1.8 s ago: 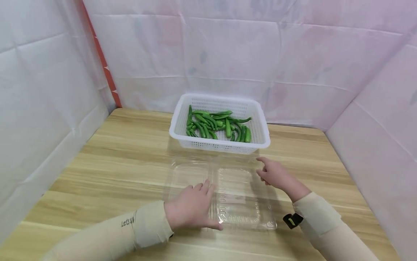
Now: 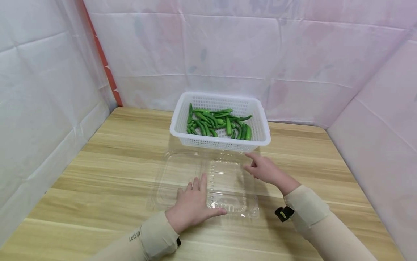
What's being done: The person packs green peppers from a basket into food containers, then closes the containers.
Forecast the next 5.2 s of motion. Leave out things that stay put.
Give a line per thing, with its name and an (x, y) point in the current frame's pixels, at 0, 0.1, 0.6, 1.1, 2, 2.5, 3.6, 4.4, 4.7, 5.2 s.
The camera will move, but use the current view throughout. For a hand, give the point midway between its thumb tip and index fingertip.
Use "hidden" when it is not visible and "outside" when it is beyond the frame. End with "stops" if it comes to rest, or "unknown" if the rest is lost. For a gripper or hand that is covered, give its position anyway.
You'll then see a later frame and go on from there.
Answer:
bunch of thin dark green peppers: (240, 130) (240, 130) (240, 130) (240, 130) (237, 131) (239, 133) (239, 123) (245, 119) (248, 116) (240, 134)
right hand: (252, 161) (252, 161) (253, 137) (251, 131) (245, 136) (244, 132) (243, 122) (250, 115) (254, 112) (245, 132)

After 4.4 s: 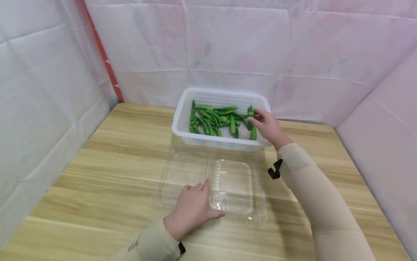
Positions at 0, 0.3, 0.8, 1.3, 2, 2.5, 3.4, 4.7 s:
bunch of thin dark green peppers: (250, 118) (254, 115) (245, 135) (234, 163) (231, 195) (230, 204) stops
left hand: (223, 198) (223, 199) (223, 199) (223, 198) (223, 198) (225, 199) (224, 194) (230, 192)
right hand: (256, 114) (260, 111) (250, 132) (237, 165) (235, 201) (236, 210) (231, 206) (230, 206)

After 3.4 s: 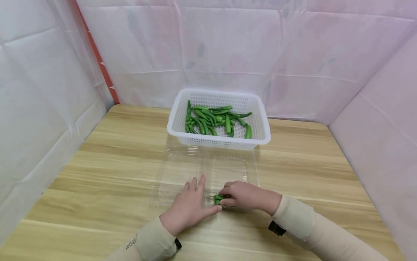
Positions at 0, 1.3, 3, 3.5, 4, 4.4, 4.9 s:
curved light green pepper: (248, 131) (248, 131) hidden (244, 135) (232, 127) stops

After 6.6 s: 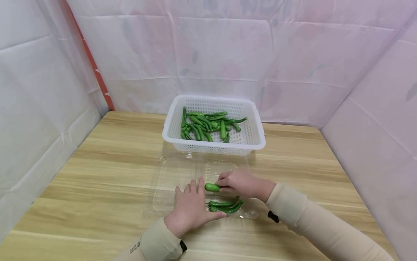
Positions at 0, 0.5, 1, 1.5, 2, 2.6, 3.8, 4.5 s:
curved light green pepper: (216, 188) (216, 196) (216, 198) (217, 198) (219, 195) stops
right hand: (224, 192) (224, 201) (225, 202) (224, 194) (235, 139) (232, 132) (234, 140) (235, 135)

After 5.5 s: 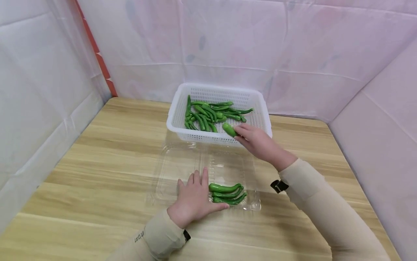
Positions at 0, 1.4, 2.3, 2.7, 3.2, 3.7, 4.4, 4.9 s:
plump light green pepper: (231, 131) (219, 180) (219, 182) (225, 182) stops
right hand: (239, 135) (227, 183) (225, 182) (226, 168) (239, 127) (239, 130) (240, 131) (244, 132)

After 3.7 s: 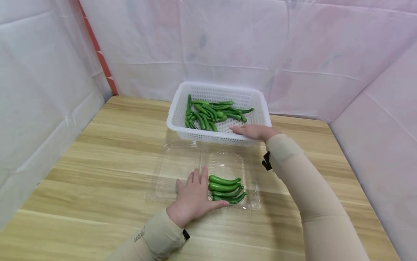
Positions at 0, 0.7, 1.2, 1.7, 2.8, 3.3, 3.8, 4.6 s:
straight dark green pepper: hidden hidden (231, 131) (235, 126) (221, 170) (221, 174) (222, 175) (224, 176)
right hand: (239, 129) (240, 131) (244, 131) (247, 127) (233, 171) (232, 178) (230, 176) (234, 125)

